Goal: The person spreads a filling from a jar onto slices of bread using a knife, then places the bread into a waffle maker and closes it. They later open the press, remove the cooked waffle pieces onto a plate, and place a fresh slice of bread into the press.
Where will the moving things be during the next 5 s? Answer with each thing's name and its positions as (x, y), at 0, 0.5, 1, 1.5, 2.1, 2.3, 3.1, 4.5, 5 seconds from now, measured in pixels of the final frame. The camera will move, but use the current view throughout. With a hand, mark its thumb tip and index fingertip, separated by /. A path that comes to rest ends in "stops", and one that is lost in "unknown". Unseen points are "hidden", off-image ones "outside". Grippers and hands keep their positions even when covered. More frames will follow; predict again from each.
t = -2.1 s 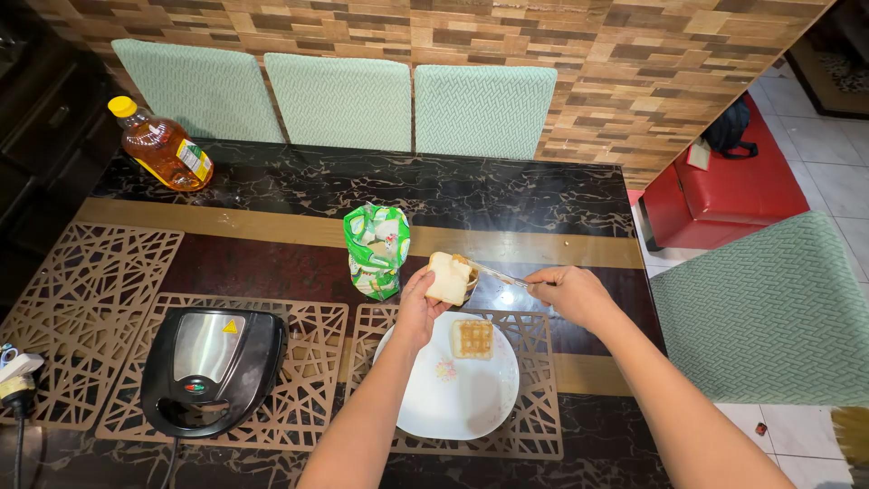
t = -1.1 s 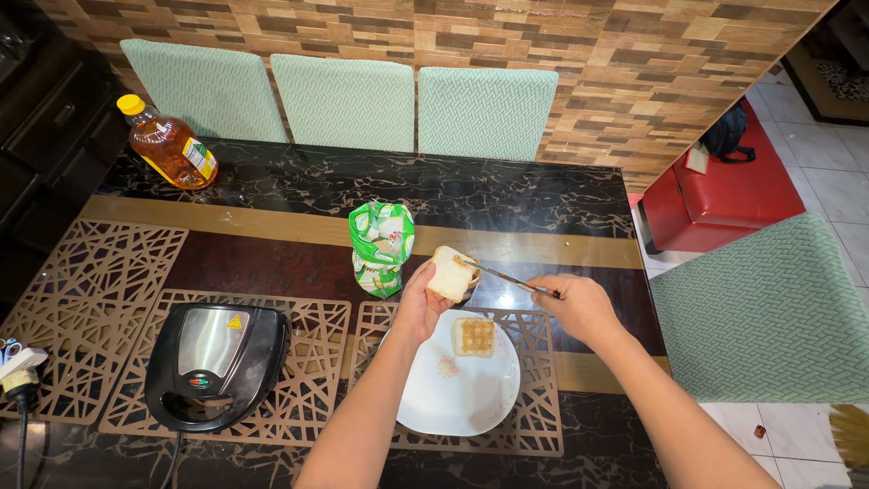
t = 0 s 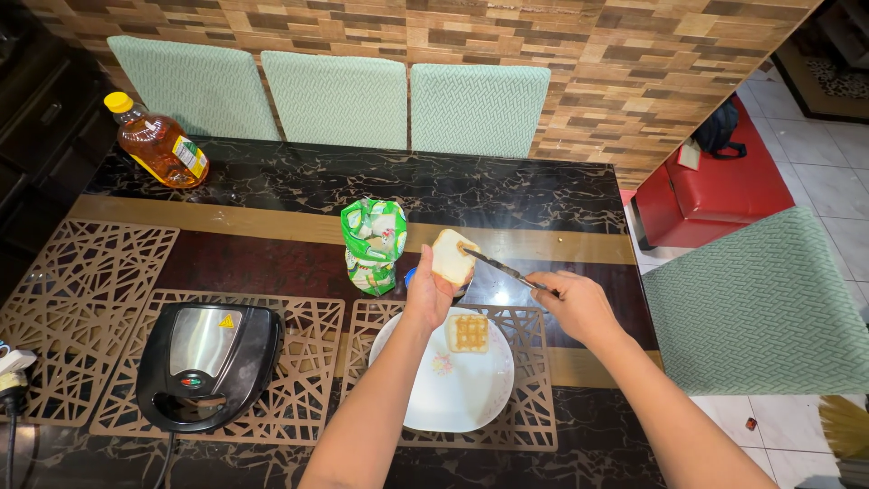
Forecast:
metal table knife: (513, 273) (510, 285) (509, 299) (513, 294) (519, 274) (519, 275) (504, 296) (512, 267) (507, 278)
right hand: (535, 296)/(530, 278) (533, 306)/(526, 290) (530, 318)/(523, 302) (536, 310)/(531, 295) (534, 292)/(530, 278) (532, 295)/(528, 280) (519, 316)/(515, 297) (530, 287)/(528, 273) (525, 298)/(518, 284)

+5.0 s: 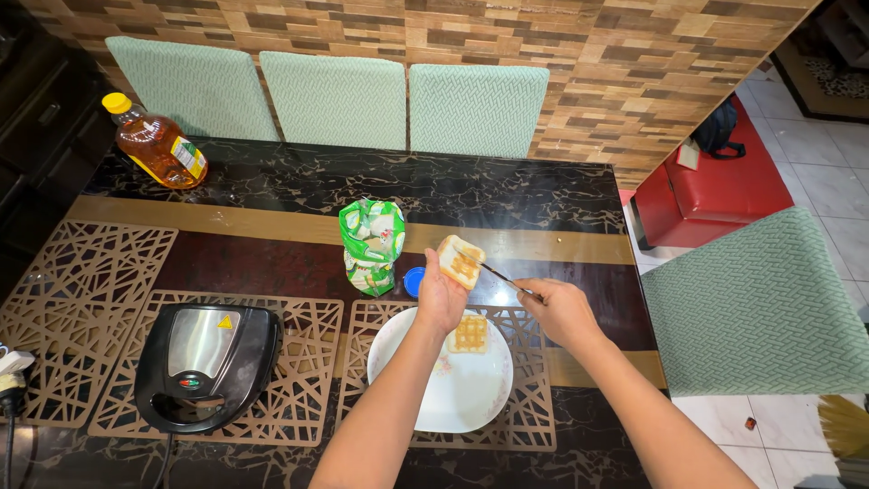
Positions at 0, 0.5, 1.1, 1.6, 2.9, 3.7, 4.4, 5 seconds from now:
metal table knife: (505, 278) (494, 299) (496, 288) (496, 290) (508, 272) (481, 299) (492, 298) (500, 316)
left hand: (426, 251)/(454, 237) (422, 252)/(448, 239) (417, 250)/(464, 238) (404, 256)/(471, 247) (408, 257)/(471, 246) (390, 263)/(452, 247) (399, 264)/(440, 241) (391, 266)/(437, 243)
right hand: (522, 298)/(516, 284) (511, 319)/(506, 302) (524, 307)/(511, 299) (521, 305)/(510, 298) (525, 296)/(519, 275) (504, 320)/(497, 302) (514, 324)/(509, 307) (519, 334)/(516, 317)

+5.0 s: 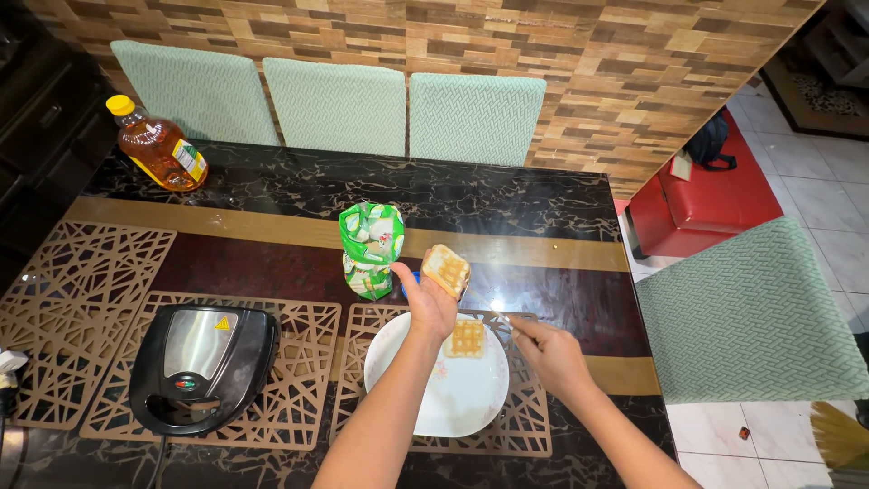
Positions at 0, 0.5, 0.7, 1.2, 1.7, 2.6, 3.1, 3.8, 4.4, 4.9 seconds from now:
toasted bread slice: (445, 270) (458, 269) (458, 269) (449, 271) (466, 269) (462, 278) (459, 278) (452, 261) (431, 285) (426, 315)
metal table knife: (497, 318) (494, 291) (492, 298) (494, 320) (495, 306) (507, 287) (500, 284) (487, 308) (496, 321) (499, 324)
left hand: (390, 268)/(436, 247) (406, 266)/(450, 245) (405, 266)/(452, 246) (398, 266)/(450, 248) (406, 265)/(459, 245) (433, 273)/(461, 263) (433, 274)/(458, 263) (424, 262)/(449, 248) (404, 282)/(423, 273) (409, 305)/(420, 303)
right hand: (516, 335)/(513, 319) (510, 317)/(507, 297) (505, 319)/(501, 301) (503, 334)/(500, 315) (512, 319)/(502, 315) (525, 302)/(521, 294) (513, 310)/(511, 291) (502, 335)/(498, 312) (516, 352)/(514, 328) (514, 348)/(517, 332)

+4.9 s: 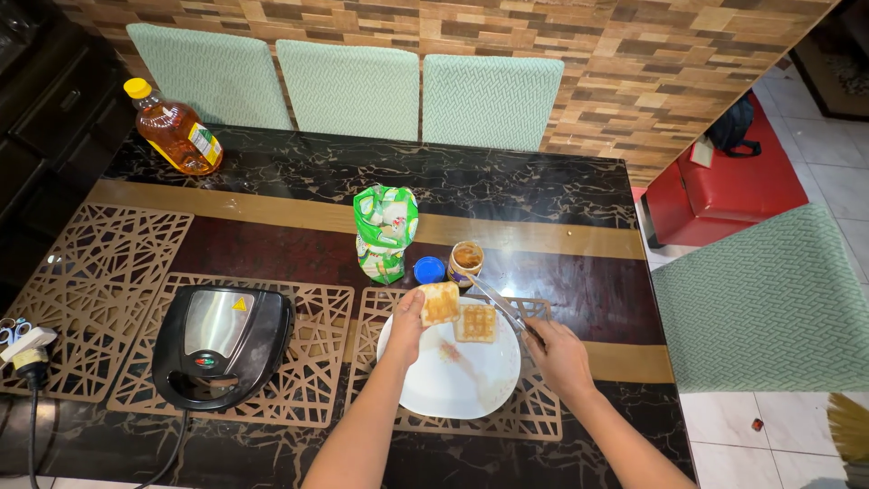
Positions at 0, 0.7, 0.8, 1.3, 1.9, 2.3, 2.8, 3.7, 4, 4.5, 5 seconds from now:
toasted bread slice: (437, 303) (434, 318) stops
metal table knife: (511, 312) (510, 318) (510, 317) (503, 317) (498, 315) (495, 319) (495, 323) stops
left hand: (420, 293)/(431, 291) (418, 307)/(427, 306) (419, 307)/(427, 305) (422, 308)/(420, 300) (425, 309)/(414, 296) (426, 306)/(416, 293) (426, 304)/(416, 291) (423, 311)/(417, 297) stops
right hand: (525, 336)/(528, 321) (521, 337)/(525, 323) (521, 337)/(524, 322) (513, 337)/(517, 323) (508, 336)/(510, 324) (506, 338)/(508, 325) (505, 340)/(506, 328) (501, 350)/(505, 340) stops

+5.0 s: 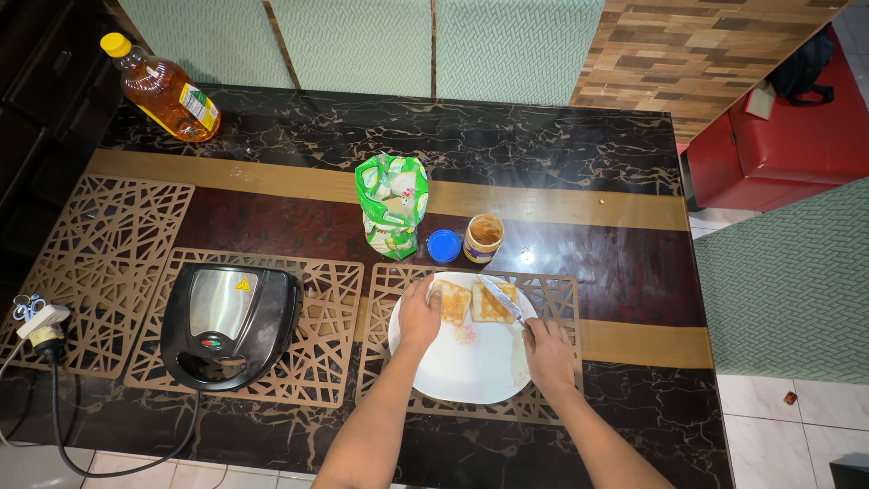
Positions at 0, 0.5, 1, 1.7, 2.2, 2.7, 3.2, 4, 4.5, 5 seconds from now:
blue jar lid: (443, 246) (443, 246) (443, 246) (443, 246) (450, 241) (450, 244) (451, 244) (454, 229) (471, 220) (480, 221)
left hand: (437, 293)/(430, 277) (438, 293)/(431, 276) (437, 293)/(431, 276) (448, 269)/(435, 243) (453, 258)/(441, 217) (453, 263)/(443, 214) (451, 266)/(447, 216) (466, 249)/(455, 209) (482, 234)/(470, 188) (492, 235)/(468, 214)
right hand: (526, 335)/(529, 324) (527, 338)/(531, 327) (525, 339)/(530, 324) (519, 328)/(528, 311) (515, 319)/(525, 303) (516, 320)/(525, 301) (520, 318)/(531, 301) (509, 288)/(517, 273) (503, 269)/(513, 252) (495, 261)/(502, 222)

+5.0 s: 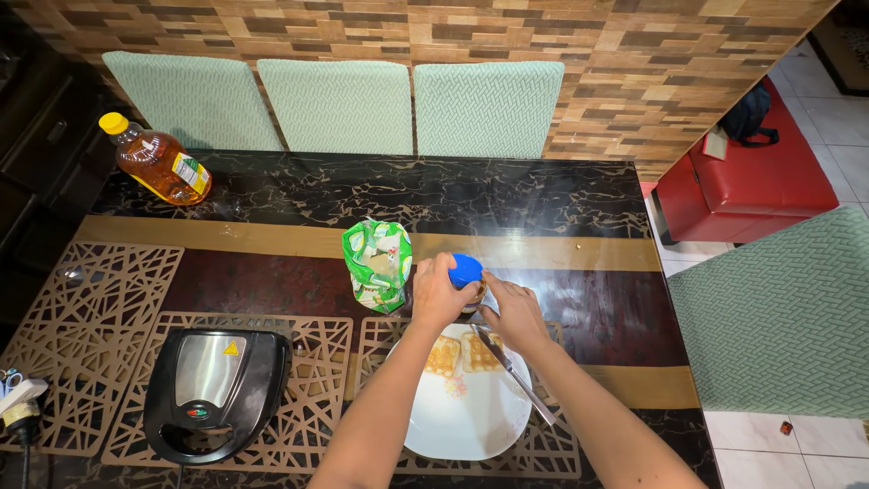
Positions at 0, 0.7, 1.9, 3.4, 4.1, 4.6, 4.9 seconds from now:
left hand: (476, 285)/(453, 265) (476, 296)/(464, 267) (474, 301)/(468, 277) (475, 301)/(470, 278) (477, 298)/(470, 274) (479, 300)/(473, 275) (480, 308)/(473, 276)
right hand: (481, 310)/(486, 271) (486, 317)/(485, 283) (487, 317)/(485, 287) (494, 315)/(486, 290) (487, 311)/(493, 283) stops

